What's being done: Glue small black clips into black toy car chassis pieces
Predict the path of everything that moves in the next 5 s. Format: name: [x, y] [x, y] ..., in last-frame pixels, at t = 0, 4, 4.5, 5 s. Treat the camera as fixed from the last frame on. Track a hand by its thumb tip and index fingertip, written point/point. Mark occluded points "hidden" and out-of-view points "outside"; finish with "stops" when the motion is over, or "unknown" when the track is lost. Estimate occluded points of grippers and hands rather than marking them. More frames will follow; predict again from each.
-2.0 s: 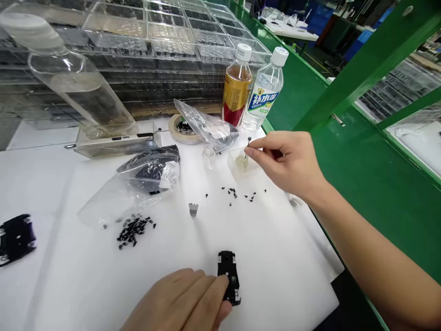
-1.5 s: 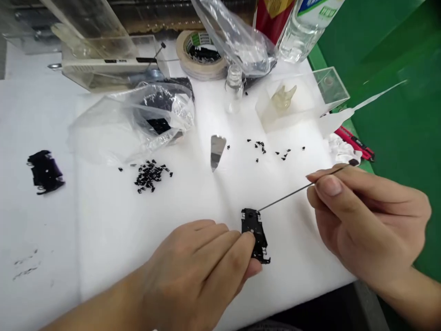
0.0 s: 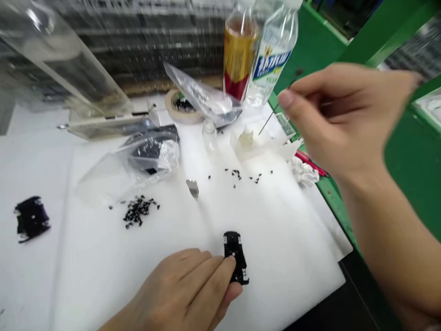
thin metal pin with black head: [271, 116] hidden hidden [249, 125]
black toy car chassis: [235, 257] outside hidden hidden
left hand: [231, 281]/[239, 266] outside outside outside

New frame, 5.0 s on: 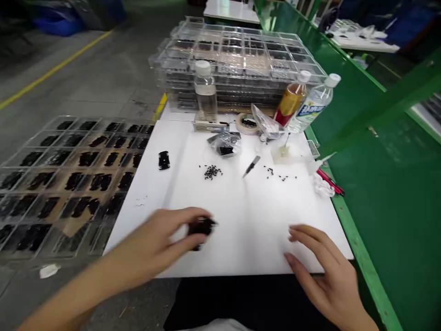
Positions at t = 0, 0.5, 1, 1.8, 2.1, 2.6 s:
black toy car chassis: [203, 225] [266, 215] [285, 194] [279, 196] [279, 196] [272, 212]
black toy car chassis: [197, 234] [257, 221] [264, 214] [243, 205] [236, 203] [236, 203]
white glue bottle with long nozzle: [316, 165] [316, 165] [316, 165] [344, 167] [319, 182] [324, 183]
left hand: [199, 232]/[207, 216] [263, 241]/[265, 208] [252, 207]/[266, 210] [266, 221]/[263, 213] [282, 211]/[273, 213] [267, 230]/[271, 222]
right hand: [294, 250]/[289, 232] [276, 223]/[266, 205] [286, 207]/[295, 201] [331, 167]/[337, 166] [317, 180]/[308, 179] [323, 174]/[311, 187]

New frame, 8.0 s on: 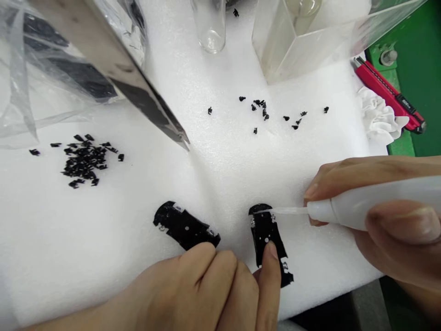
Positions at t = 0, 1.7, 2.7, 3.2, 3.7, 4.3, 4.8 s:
white glue bottle with long nozzle: [386, 204] hidden [383, 57] stops
metal tweezers: [121, 69] [121, 69] [121, 69] hidden hidden hidden [382, 113]
left hand: [248, 276]/[273, 250] [234, 284]/[268, 256] [243, 276]/[278, 258] [247, 283]/[276, 252] [248, 293]/[279, 257] [299, 317]/[299, 253] [246, 271]/[278, 255]

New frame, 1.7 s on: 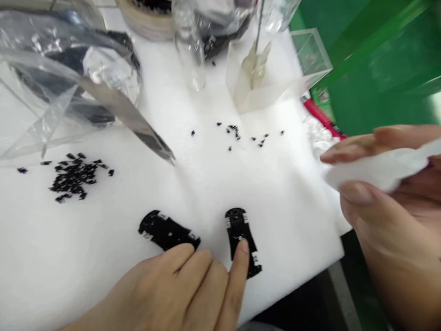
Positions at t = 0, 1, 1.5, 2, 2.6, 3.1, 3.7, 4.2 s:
white glue bottle with long nozzle: [379, 171] [318, 100] stops
metal tweezers: [127, 115] [127, 115] hidden [295, 151] [299, 160] [300, 143] [339, 235] [314, 243]
small black clip: [229, 148] [229, 148] [229, 148] [229, 148] [229, 148] [233, 150] [255, 211] [251, 219]
left hand: [217, 288]/[245, 256] [224, 275]/[252, 254] [228, 282]/[252, 250] [229, 293]/[255, 256] [270, 305]/[269, 248] [228, 273]/[253, 253] [241, 282]/[255, 258] [235, 270]/[249, 252]
right hand: [327, 187]/[386, 141] [276, 130]/[299, 104] [259, 156]/[230, 122] [251, 158]/[240, 141] [251, 164]/[243, 152] [253, 157]/[250, 142] [282, 214]/[277, 211] [270, 229]/[269, 224]

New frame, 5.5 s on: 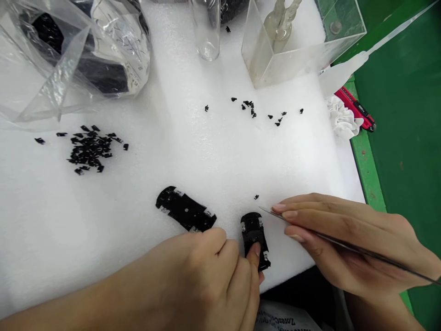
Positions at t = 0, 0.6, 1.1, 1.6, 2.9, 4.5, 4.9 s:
metal tweezers: [351, 246] [357, 253] [417, 271] [407, 280] [393, 305] [351, 261] [346, 285]
small black clip: [256, 196] [256, 196] [256, 196] [256, 196] [304, 231] [260, 222] hidden
left hand: [250, 280]/[259, 257] [252, 286]/[257, 259] [250, 288]/[263, 257] [249, 282]/[262, 258] [251, 276]/[260, 256] [262, 283]/[256, 270] [260, 283]/[253, 272]
right hand: [286, 223]/[285, 220] [297, 224]/[298, 219] [342, 250]/[350, 242] [326, 248]/[343, 247] [316, 257]/[333, 253] [290, 234]/[284, 238] [282, 246]/[277, 243]

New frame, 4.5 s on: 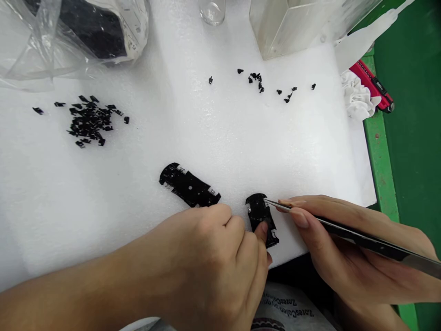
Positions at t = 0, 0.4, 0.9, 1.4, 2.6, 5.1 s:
metal tweezers: [358, 236] [353, 258] [353, 255] [354, 236] hidden [126, 135]
left hand: [264, 260]/[258, 248] [261, 259]/[255, 251] [263, 259]/[254, 252] [262, 261]/[266, 243] [268, 256]/[263, 240] unknown
right hand: [294, 212]/[288, 217] [286, 224]/[282, 220] [292, 218]/[283, 216] [289, 208]/[285, 202] [216, 181]/[225, 134] [86, 149]/[75, 148]

